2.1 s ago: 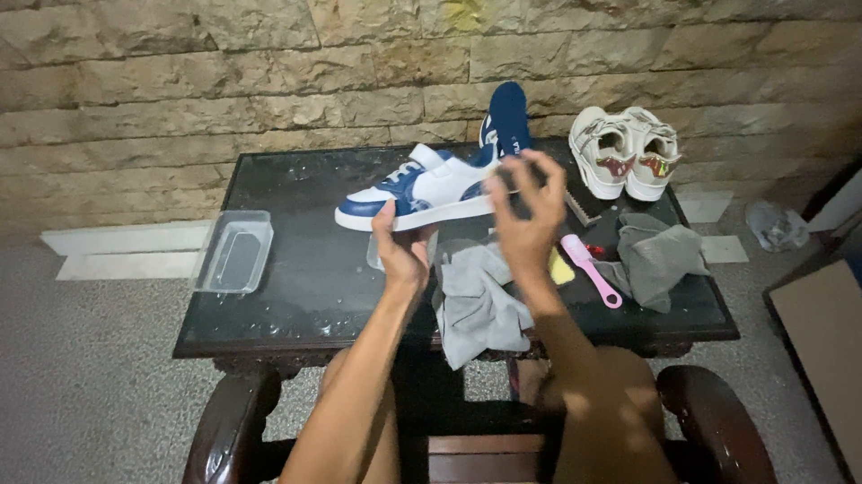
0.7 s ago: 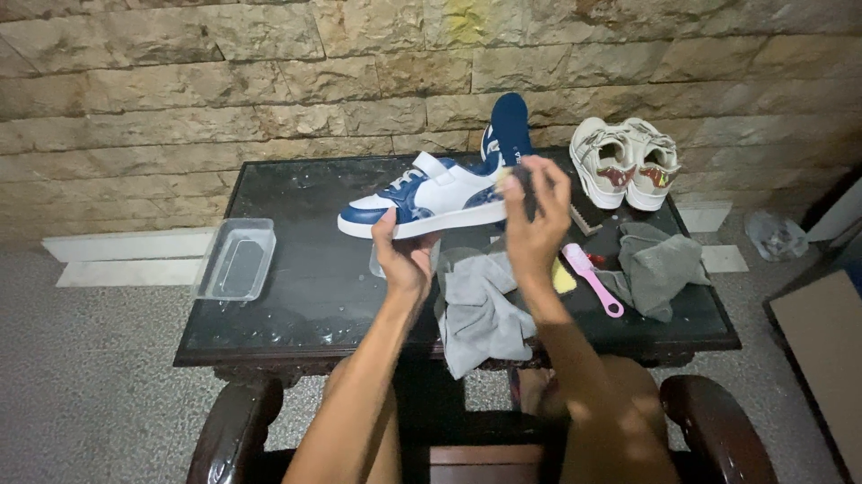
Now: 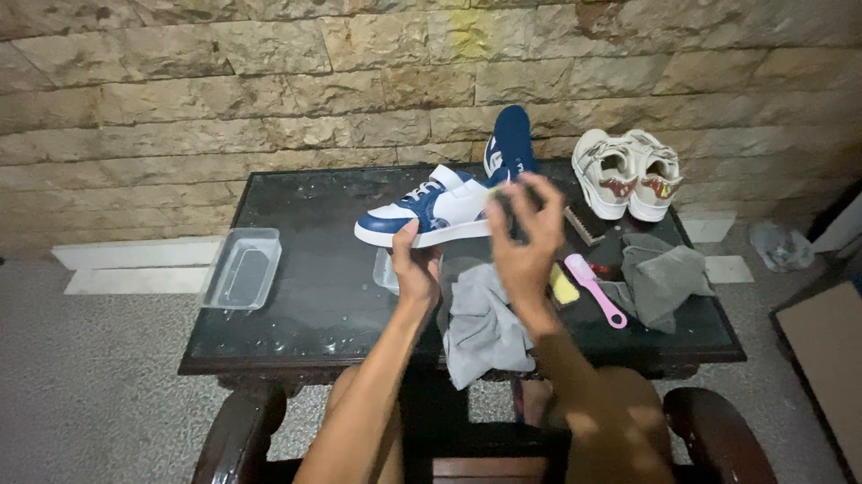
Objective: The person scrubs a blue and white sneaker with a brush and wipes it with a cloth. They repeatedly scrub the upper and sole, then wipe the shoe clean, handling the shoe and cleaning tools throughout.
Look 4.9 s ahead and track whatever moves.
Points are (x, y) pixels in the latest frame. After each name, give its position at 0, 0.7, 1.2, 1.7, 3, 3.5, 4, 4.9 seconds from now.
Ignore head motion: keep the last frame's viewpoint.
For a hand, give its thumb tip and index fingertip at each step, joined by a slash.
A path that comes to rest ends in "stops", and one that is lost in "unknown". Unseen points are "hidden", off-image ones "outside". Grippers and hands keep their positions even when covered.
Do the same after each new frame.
blue and white sneaker: (434, 211) (450, 220) (442, 220) (442, 223) (404, 201) (411, 201) (423, 218) (415, 207)
dark scrub brush with yellow bristles: (512, 203) (526, 202) (499, 212) (502, 216) (488, 226) stops
light gray cloth: (483, 323) (483, 323) (483, 323) (483, 323) (483, 311) (503, 261) (463, 270) (518, 265)
left hand: (413, 222)/(411, 210) (450, 239)/(429, 205) (447, 236)/(426, 199) (469, 241)/(425, 199) (358, 213)/(382, 201) (378, 212)/(389, 200) (399, 237)/(408, 212) (360, 231)/(381, 203)
right hand: (492, 203)/(500, 185) (508, 199)/(517, 178) (479, 219)/(482, 199) (477, 221)/(481, 198) (499, 293)/(510, 282) (551, 215)/(545, 205) (435, 251)/(439, 239) (587, 200)/(578, 201)

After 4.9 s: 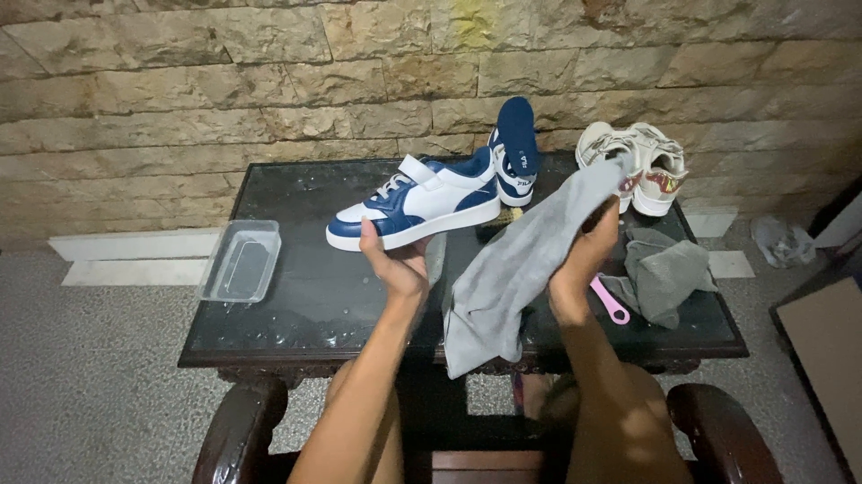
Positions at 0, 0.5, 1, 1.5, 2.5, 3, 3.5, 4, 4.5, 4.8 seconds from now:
blue and white sneaker: (418, 202) (432, 213) (446, 215) (435, 201) (428, 196) (433, 203) (436, 208) stops
light gray cloth: (523, 262) (500, 269) (499, 279) (496, 269) (478, 274) (486, 280) (486, 279) (468, 290) (502, 273) (488, 284)
left hand: (362, 226)/(383, 198) (387, 221)/(409, 198) (397, 220)/(407, 196) (373, 210)/(408, 197) (387, 211)/(406, 194) (395, 222)/(418, 195) (412, 226)/(406, 196) (408, 227)/(404, 197) (367, 225)/(391, 195) (361, 224)/(382, 190)
right hand: (592, 196)/(583, 197) (508, 221)/(501, 234) (552, 212)/(517, 211) (529, 229)/(515, 226) (440, 251)/(438, 210) (450, 248)/(432, 219) (510, 221)/(501, 222) (470, 239)/(439, 224) (557, 227)/(571, 201) (510, 224)/(536, 186)

